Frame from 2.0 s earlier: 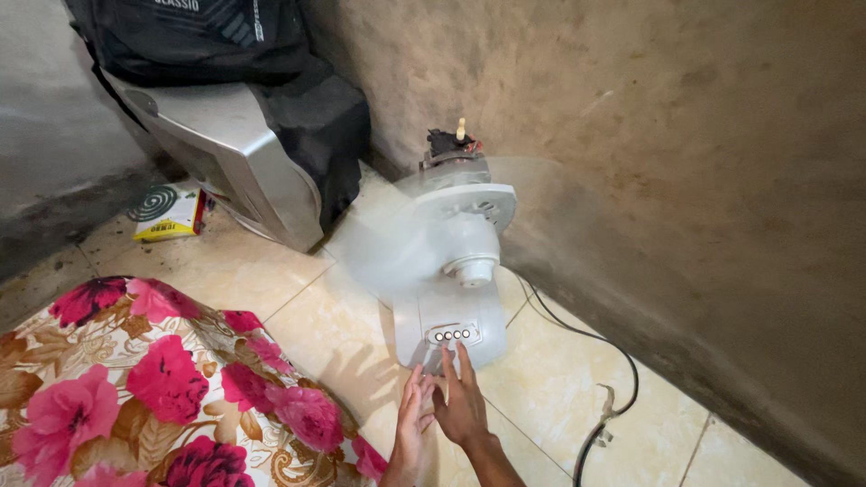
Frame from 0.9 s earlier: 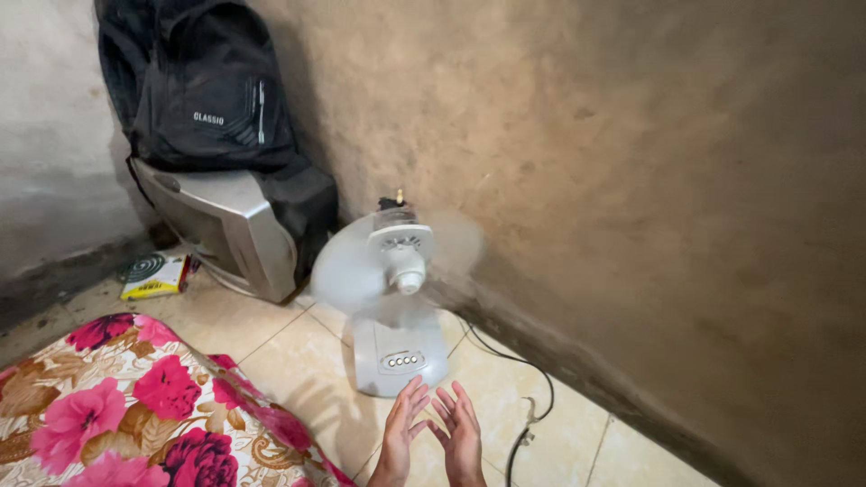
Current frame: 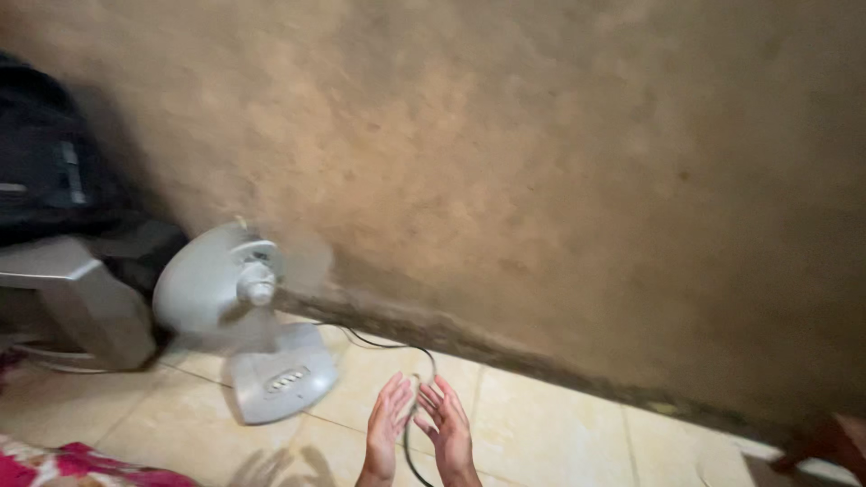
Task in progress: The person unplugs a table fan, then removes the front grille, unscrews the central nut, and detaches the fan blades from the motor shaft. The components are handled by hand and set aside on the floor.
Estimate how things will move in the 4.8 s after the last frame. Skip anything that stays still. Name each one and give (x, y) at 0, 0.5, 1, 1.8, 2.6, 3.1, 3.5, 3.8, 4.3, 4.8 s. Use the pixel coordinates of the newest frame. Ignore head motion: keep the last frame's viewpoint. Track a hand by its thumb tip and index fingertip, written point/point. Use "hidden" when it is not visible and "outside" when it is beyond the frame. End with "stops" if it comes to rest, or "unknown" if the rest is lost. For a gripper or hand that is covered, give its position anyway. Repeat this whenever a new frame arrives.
left hand: (381, 398)/(398, 375) (526, 430)/(540, 421) (619, 476)/(632, 476) outside outside outside outside outside outside (643, 466)/(650, 471)
right hand: (449, 396)/(438, 378) (604, 442)/(585, 421) outside/(691, 475) outside outside outside outside outside outside/(698, 486) outside

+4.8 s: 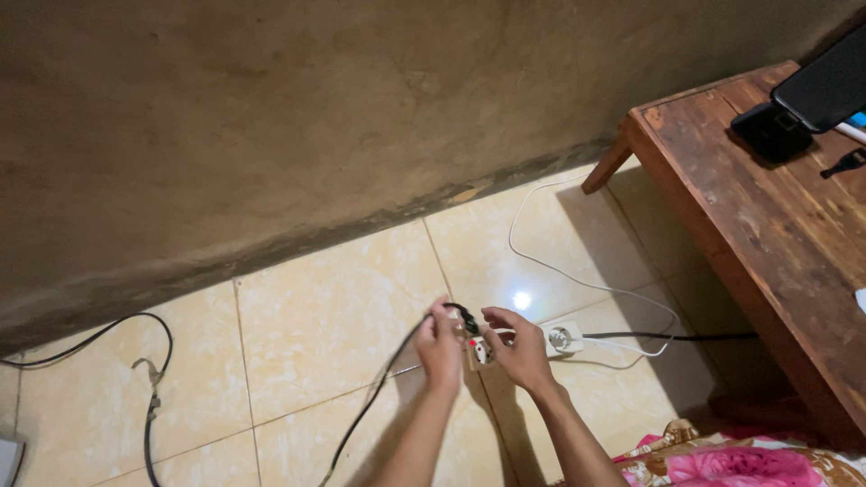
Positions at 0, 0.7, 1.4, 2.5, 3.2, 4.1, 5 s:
grey table fan: (8, 463) (8, 463) (8, 463) (8, 463) (8, 463) (8, 463) outside
left hand: (439, 306)/(451, 300) (411, 323)/(436, 323) (352, 352)/(388, 340) outside unknown
right hand: (484, 329)/(485, 311) (484, 334)/(482, 324) (442, 346)/(438, 334) outside outside outside outside

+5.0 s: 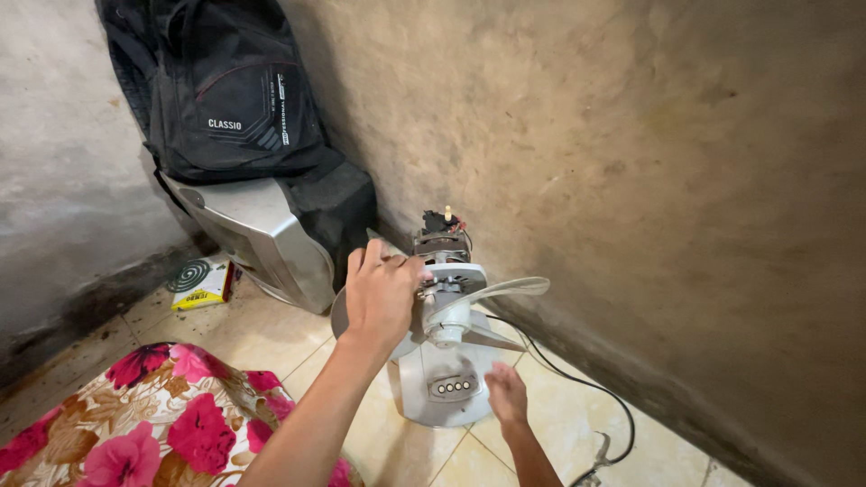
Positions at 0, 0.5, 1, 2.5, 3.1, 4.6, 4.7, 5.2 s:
grey table fan: (441, 338) (444, 348) (443, 346) (537, 440) (579, 481) (554, 445) (559, 446) (580, 465)
round white blade nut: (449, 331) (452, 326) (461, 328) outside outside outside outside outside
pale three-blade fan propeller: (441, 315) (446, 318) (451, 316) outside outside (627, 476) (614, 465) (608, 469)
left hand: (425, 277)/(417, 276) (422, 265)/(421, 258) (427, 271)/(421, 268) outside outside outside outside outside/(569, 483)
right hand: (486, 371)/(490, 361) (484, 400)/(503, 396) (481, 402)/(472, 408) outside outside outside outside outside

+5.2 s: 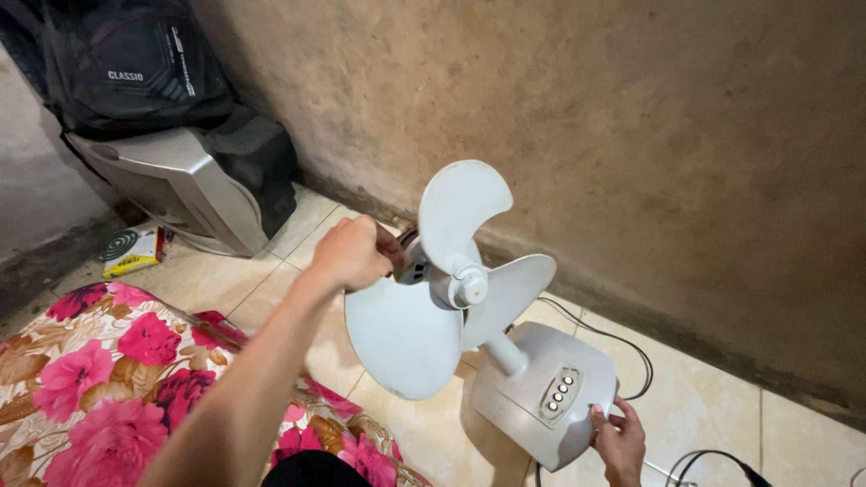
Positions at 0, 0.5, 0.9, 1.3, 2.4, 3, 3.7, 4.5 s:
grey table fan: (494, 345) (499, 352) (507, 355) (512, 357) (527, 360) (518, 350) stops
round white blade nut: (472, 288) (459, 288) (454, 292) (451, 305) (439, 309) (444, 310) (448, 312) (449, 305)
pale three-blade fan propeller: (456, 283) (444, 287) (438, 287) (435, 298) (429, 312) (423, 312) stops
left hand: (396, 265)/(398, 259) (395, 269)/(408, 260) (399, 310)/(396, 269) (402, 323)/(401, 285) (337, 309)/(383, 298) (368, 311)/(393, 292) (361, 313)/(364, 253) (362, 336)/(366, 266)
right hand: (595, 407)/(609, 400) (605, 406)/(624, 395) (612, 404)/(632, 392) (628, 398)/(649, 382) (432, 321)/(432, 293) (441, 332)/(434, 304) (447, 329)/(440, 303) (439, 314)/(454, 288)

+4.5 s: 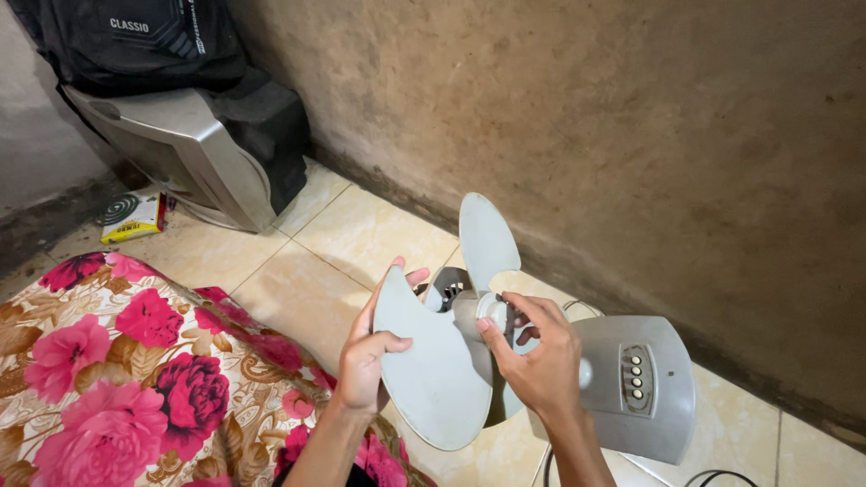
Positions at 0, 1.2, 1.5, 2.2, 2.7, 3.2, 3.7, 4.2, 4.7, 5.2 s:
grey table fan: (585, 372) (575, 364) stops
round white blade nut: (495, 314) (474, 320) (478, 322) (474, 328) (481, 333) (488, 329) (478, 327) (471, 333) stops
pale three-blade fan propeller: (467, 315) (452, 321) (455, 325) (453, 330) (457, 334) (460, 333) (454, 331) (450, 336) stops
left hand: (401, 345)/(404, 262) (380, 346)/(381, 282) (383, 352)/(382, 284) (376, 352)/(383, 284) (380, 364)/(388, 289) (386, 377)/(392, 294) (375, 378)/(380, 296) (370, 381)/(379, 297) stops
right hand: (485, 323)/(503, 294) (467, 333)/(476, 304) (467, 329)/(482, 308) (468, 337)/(479, 313) (469, 337)/(484, 321) (477, 321)/(493, 319) (468, 334)/(487, 316) (471, 355)/(473, 318) (468, 355)/(477, 322) (467, 346)/(483, 322)

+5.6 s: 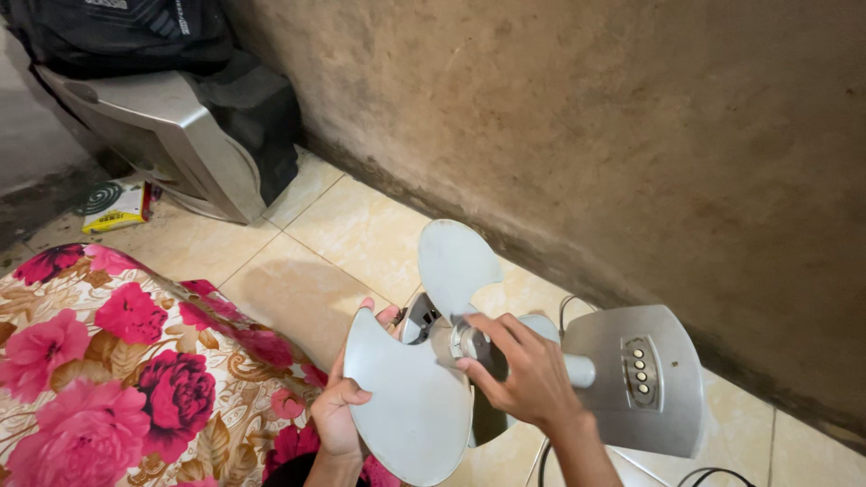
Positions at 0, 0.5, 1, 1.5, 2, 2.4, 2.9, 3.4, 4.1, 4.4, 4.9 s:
round white blade nut: (467, 342) (472, 344) (471, 346) (472, 349) (476, 352) (477, 352) (472, 365) stops
pale three-blade fan propeller: (447, 344) (447, 346) (448, 348) (448, 350) (451, 354) (453, 357) (454, 372) stops
left hand: (358, 396)/(371, 304) (359, 397)/(374, 305) (358, 400)/(373, 307) (356, 402)/(371, 311) (329, 365)/(385, 318) (339, 346)/(398, 327) (405, 376)/(392, 318) (396, 346)/(405, 330) (394, 351)/(408, 353) (394, 350)/(409, 347) (393, 351)/(405, 343)
right hand: (463, 365)/(474, 324) (458, 348)/(481, 327) (473, 368)/(471, 329) (463, 367)/(477, 333) (470, 369)/(477, 335) (472, 369)/(479, 337) (471, 381)/(470, 348) (473, 380)/(469, 346) (477, 383)/(468, 347) (476, 380)/(472, 346) (473, 384)/(471, 338)

